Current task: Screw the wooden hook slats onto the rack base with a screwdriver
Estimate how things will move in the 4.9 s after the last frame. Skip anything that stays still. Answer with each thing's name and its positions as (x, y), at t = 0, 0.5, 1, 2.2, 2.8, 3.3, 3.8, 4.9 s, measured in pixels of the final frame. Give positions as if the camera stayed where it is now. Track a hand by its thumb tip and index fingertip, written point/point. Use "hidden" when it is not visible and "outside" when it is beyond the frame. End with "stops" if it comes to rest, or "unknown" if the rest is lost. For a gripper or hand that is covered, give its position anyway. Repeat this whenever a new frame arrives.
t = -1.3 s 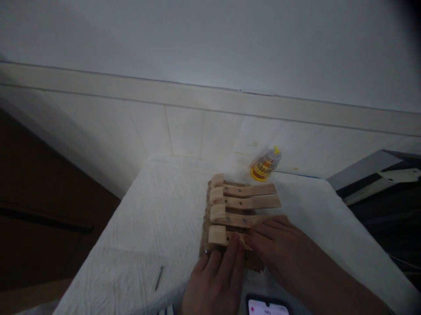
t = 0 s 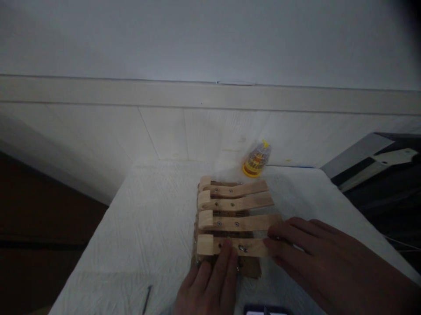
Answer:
yellow and black screwdriver: hidden hidden hidden hidden hidden (375, 278) (293, 254) (281, 250)
left hand: (222, 275)/(233, 254) (222, 279)/(233, 256) (224, 276)/(233, 251) (227, 283)/(235, 252) (229, 282)/(236, 252) (230, 281)/(235, 252) stops
right hand: (300, 260)/(268, 255) (296, 254)/(265, 253) (301, 265)/(284, 264) unknown

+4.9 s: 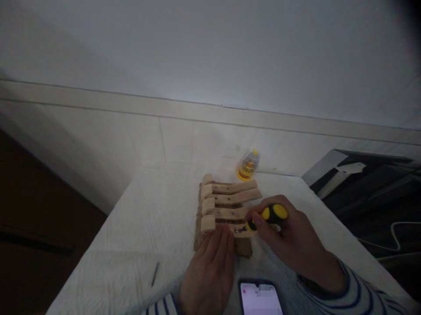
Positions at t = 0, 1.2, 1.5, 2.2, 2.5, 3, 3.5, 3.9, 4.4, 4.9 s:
yellow and black screwdriver: (266, 217) (264, 217) (264, 215) (263, 214) (263, 214) (261, 211) (259, 209) (260, 212) stops
right hand: (252, 217)/(256, 212) (251, 217)/(255, 211) (250, 216)/(254, 206) (252, 220)/(252, 208) (253, 219)/(252, 208) (248, 216)/(254, 209) (247, 216)/(253, 208) (247, 218)/(253, 207) (251, 224)/(247, 209) (250, 223)/(249, 212)

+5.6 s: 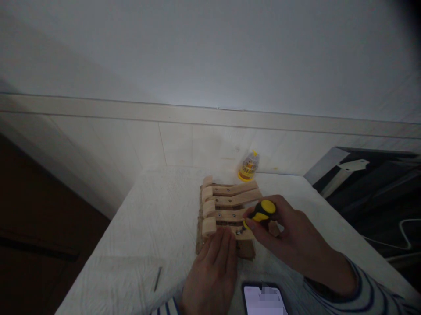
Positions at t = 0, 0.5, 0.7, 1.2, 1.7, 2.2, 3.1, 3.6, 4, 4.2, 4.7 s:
yellow and black screwdriver: (261, 214) (262, 214) (263, 214) (262, 213) (257, 211) (258, 209) (255, 207) (254, 208) stops
right hand: (249, 221)/(251, 212) (249, 222)/(252, 211) (249, 221)/(251, 208) (249, 218)/(247, 208) (248, 220)/(244, 212) (247, 218)/(248, 211) (246, 218)/(251, 183) (248, 220)/(249, 189) (249, 220)/(247, 189) (249, 220)/(248, 188) (251, 223)/(251, 191)

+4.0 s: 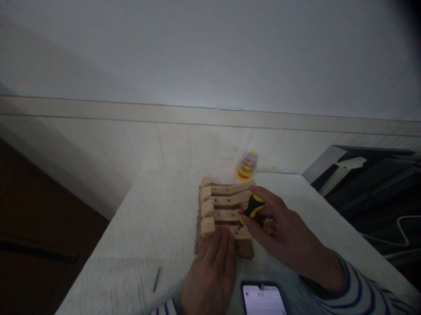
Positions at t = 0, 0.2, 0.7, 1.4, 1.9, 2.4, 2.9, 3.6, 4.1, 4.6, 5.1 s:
right hand: (247, 219)/(245, 188) (247, 219)/(245, 188) (249, 222)/(248, 190) (247, 220)/(248, 189) (246, 221)/(247, 190) (245, 222)/(246, 192) (246, 223)/(247, 192) (246, 224)/(247, 196) (247, 228)/(248, 199) (247, 223)/(249, 194) (246, 224)/(249, 194)

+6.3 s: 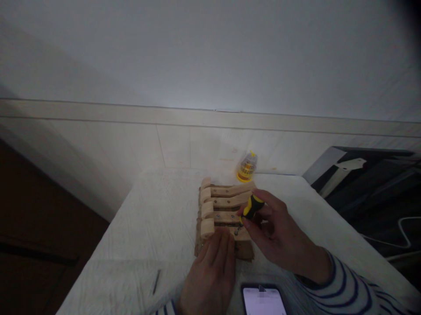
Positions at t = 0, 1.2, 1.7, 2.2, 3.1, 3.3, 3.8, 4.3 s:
small metal screw: (236, 233) (234, 217) (234, 216) (235, 223) (237, 232) stops
right hand: (248, 224)/(251, 193) (249, 217)/(244, 213) (246, 216)/(246, 215) (249, 222)/(248, 203) (251, 224)/(252, 193) stops

